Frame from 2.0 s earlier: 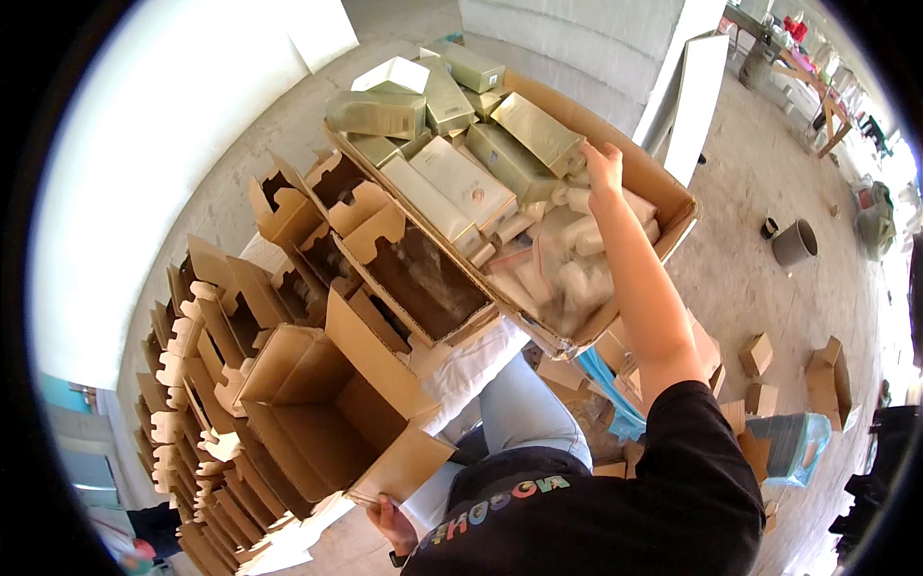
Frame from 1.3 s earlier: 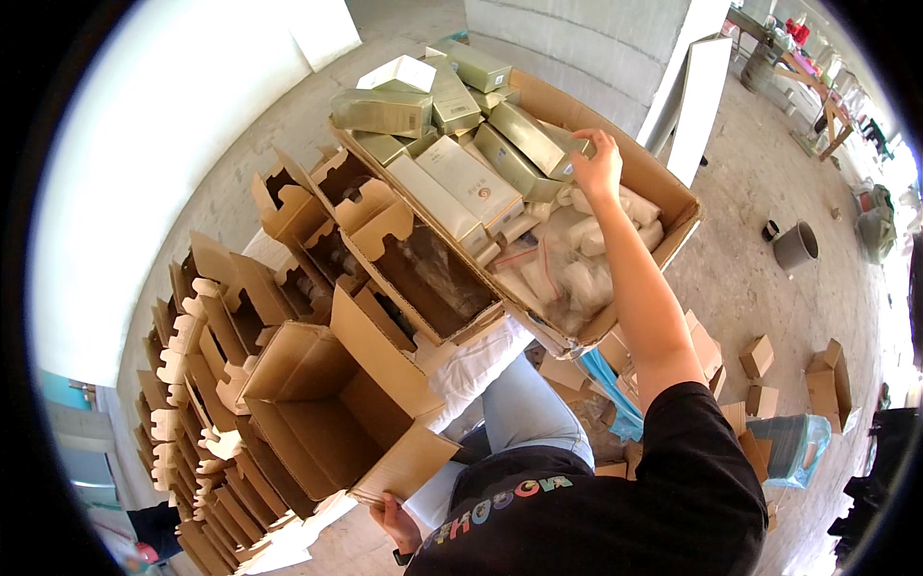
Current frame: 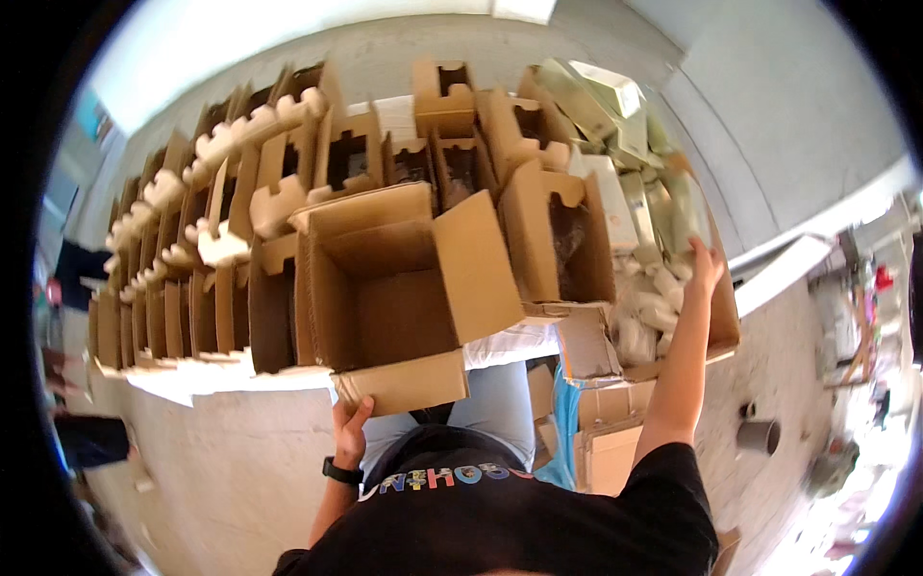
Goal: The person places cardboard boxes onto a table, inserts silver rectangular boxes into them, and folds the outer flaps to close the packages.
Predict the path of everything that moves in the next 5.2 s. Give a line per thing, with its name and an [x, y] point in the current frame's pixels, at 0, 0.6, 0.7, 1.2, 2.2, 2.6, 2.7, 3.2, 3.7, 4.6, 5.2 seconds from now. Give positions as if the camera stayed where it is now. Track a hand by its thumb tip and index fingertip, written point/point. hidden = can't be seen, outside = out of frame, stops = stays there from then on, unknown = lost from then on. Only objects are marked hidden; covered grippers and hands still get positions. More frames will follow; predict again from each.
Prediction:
cardboard box with yellow tape: [392, 295] [397, 286] [397, 286] [398, 288] [393, 320] [390, 319] [396, 320] [389, 311] [383, 311] [385, 315] [390, 307]
silver rectangular box: [684, 209] [401, 298] [386, 297] [391, 304] [416, 328] [416, 328] [416, 328] [416, 328] hidden hidden hidden
left hand: [366, 399]/[368, 390] [378, 398]/[383, 388] [380, 398]/[387, 389] [388, 403]/[382, 392] [387, 404]/[355, 363] [383, 402]/[360, 364] [383, 400]/[361, 365] [385, 400]/[362, 365] [384, 397]/[359, 361] [393, 457]/[383, 454] [410, 395]/[388, 361]
right hand: [691, 237]/[709, 242] [452, 342]/[443, 270] [425, 337]/[417, 273] [407, 348]/[416, 290] [497, 338]/[526, 303] [483, 336]/[509, 294] [477, 317]/[480, 285] [470, 185]/[419, 201] [408, 255]/[381, 226] [407, 325]/[392, 292] [453, 284]/[428, 265]

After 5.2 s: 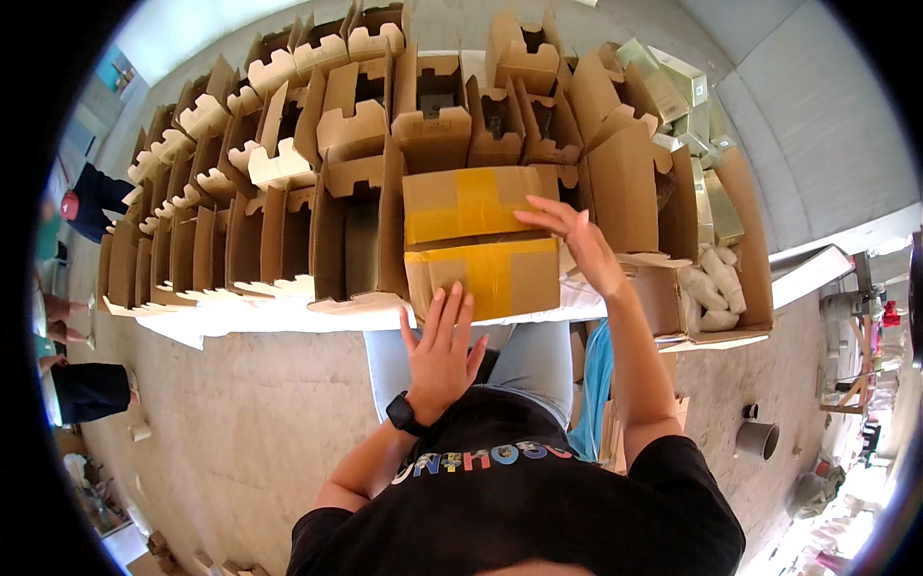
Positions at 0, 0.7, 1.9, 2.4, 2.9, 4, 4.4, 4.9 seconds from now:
cardboard box with yellow tape: [480, 242] [477, 245] [620, 5] outside [468, 14] [453, 27] stops
cardboard box with notched flaps: [376, 33] [376, 33] [376, 33] [376, 33] [376, 33] [382, 29] [381, 31] outside
left hand: [480, 339]/[466, 300] [445, 320]/[419, 295] [533, 94]/[474, 15] outside [444, 17]/[410, 10] [389, 302]/[391, 268] [386, 311]/[390, 281] [396, 323]/[404, 296]
right hand: [561, 224]/[527, 205] [517, 269]/[539, 214] [701, 71]/[769, 29] outside [490, 3]/outside [389, 63]/[391, 47] [391, 38]/[391, 39] outside

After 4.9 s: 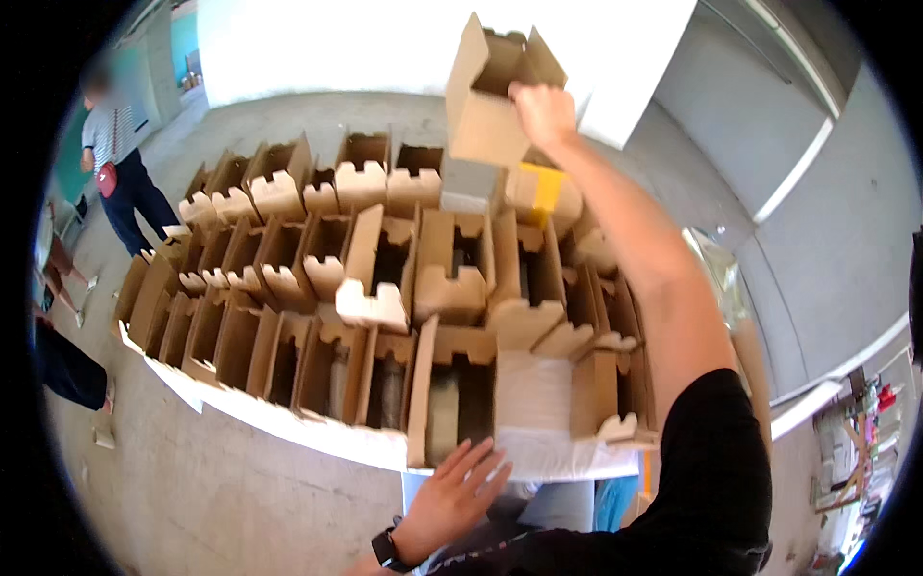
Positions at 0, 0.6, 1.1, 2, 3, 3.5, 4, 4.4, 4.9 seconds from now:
cardboard box with notched flaps: [499, 98] [685, 402] [610, 452] [560, 445] [540, 438] [537, 430] [512, 423] [508, 417] [502, 418]
left hand: [494, 489]/[508, 470] [552, 550]/[561, 537] [509, 517]/[503, 497] [502, 504]/[494, 462] [483, 476]/[483, 492] [486, 474]/[482, 491] [475, 469]/[474, 475] [468, 468]/[467, 458] [465, 470]/[460, 459]
right hand: [524, 105]/[519, 104] [764, 447]/[776, 420] [615, 509]/[614, 492] [554, 523]/[555, 507] [544, 520]/[564, 482] [550, 503]/[586, 460] [599, 502]/[621, 473] [746, 385]/[748, 386] [715, 381]/[721, 387]

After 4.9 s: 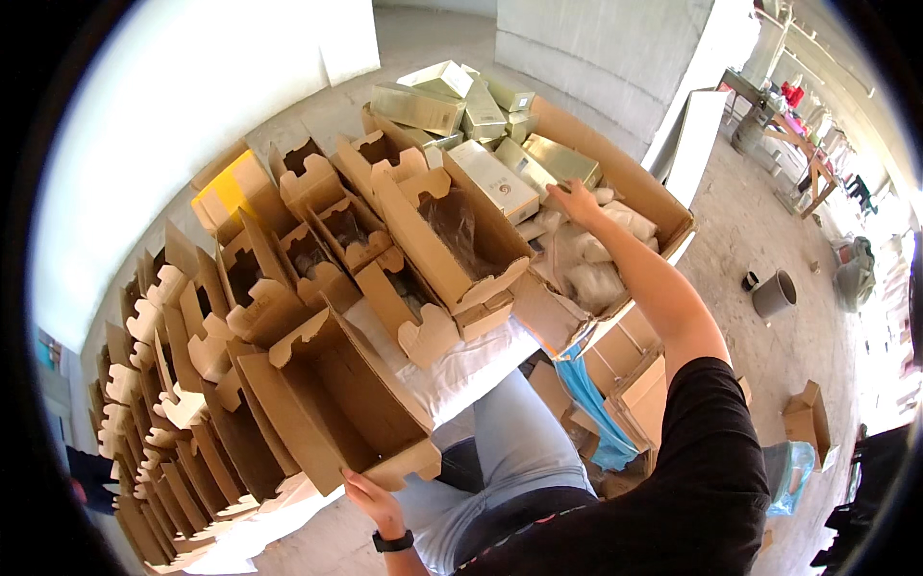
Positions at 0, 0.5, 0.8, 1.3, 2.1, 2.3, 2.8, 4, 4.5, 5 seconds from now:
cardboard box with notched flaps: [343, 400] [345, 399] [354, 393] [352, 385] [362, 386] [362, 387] [365, 386] [361, 385] [346, 396] [354, 382]
silver rectangular box: [526, 167] [579, 127] [589, 106] [338, 434] [349, 409] [352, 397] [355, 394] [341, 405] stops
left hand: [346, 471]/[351, 460] [346, 470]/[359, 466] [355, 465]/[373, 476] [361, 460]/[380, 468] [365, 457]/[382, 464] [365, 457]/[382, 465] [367, 456]/[373, 452] [360, 473]/[347, 439] [355, 468]/[354, 440] [352, 469]/[351, 442]
right hand: [547, 184]/[571, 182] [616, 150]/[602, 154] [639, 144]/[619, 137] [498, 404]/[457, 311] [407, 433]/[398, 405] [408, 432]/[395, 413] [407, 425]/[388, 410] [377, 365]/[353, 334] [403, 446]/[375, 432] [435, 471]/[410, 453]

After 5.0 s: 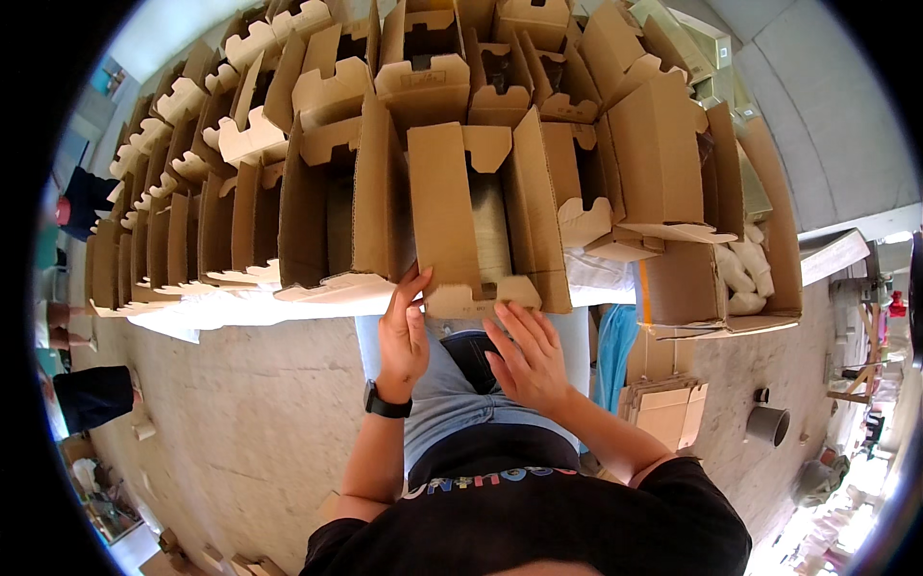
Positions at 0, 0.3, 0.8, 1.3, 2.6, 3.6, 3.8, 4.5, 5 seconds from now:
cardboard box with notched flaps: [479, 216] [480, 217] [479, 218] [467, 224] [407, 197] outside outside outside outside
cardboard box with notched flaps: [303, 17] [303, 17] [303, 17] [303, 17] [303, 17] [303, 17] [303, 17] [310, 11] outside
left hand: [414, 303]/[425, 274] [437, 304]/[424, 273] [439, 303]/[422, 273] [498, 329]/[428, 303] [376, 416]/[298, 381] outside outside [302, 39]/[304, 17] outside
right hand: [492, 355]/[488, 322] [490, 347]/[489, 309] [556, 304]/[558, 270] [509, 306]/[526, 262] [531, 356]/[559, 314] [484, 317]/[486, 308] stops

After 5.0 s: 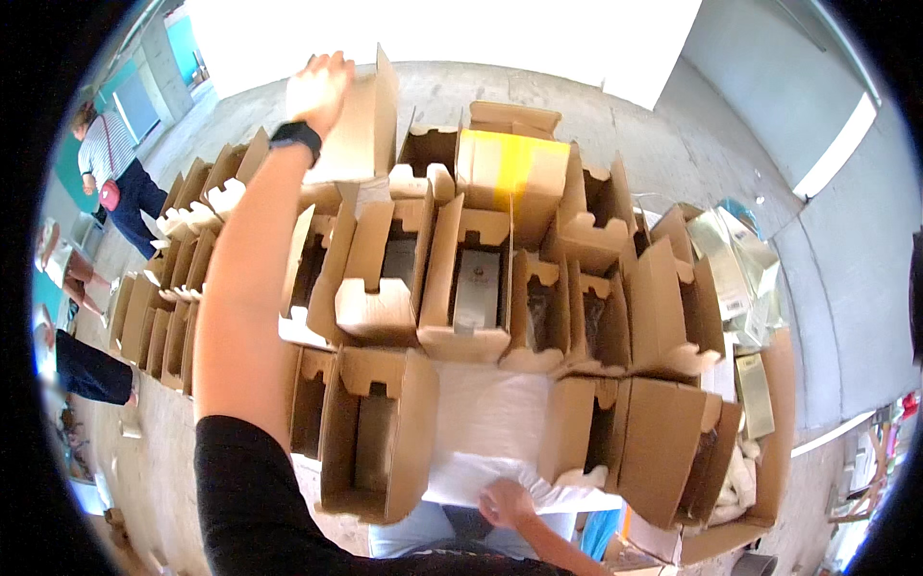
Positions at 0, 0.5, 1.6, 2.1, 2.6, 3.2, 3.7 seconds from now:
cardboard box with notched flaps: [346, 127] [333, 468] [475, 471] [483, 502] [497, 499] [493, 489] [487, 478]
left hand: [336, 77]/[341, 67] [109, 444]/[66, 408] [469, 564]/[484, 554] [444, 563]/[413, 536] [449, 562]/[468, 555] [460, 556]/[434, 522] [450, 544]/[431, 516]
right hand: [481, 501]/[485, 495] [530, 498]/[520, 453] [522, 505]/[524, 483] [504, 562]/[541, 532] [532, 546]/[543, 525] [541, 530]/[562, 510] [547, 541]/[559, 528]

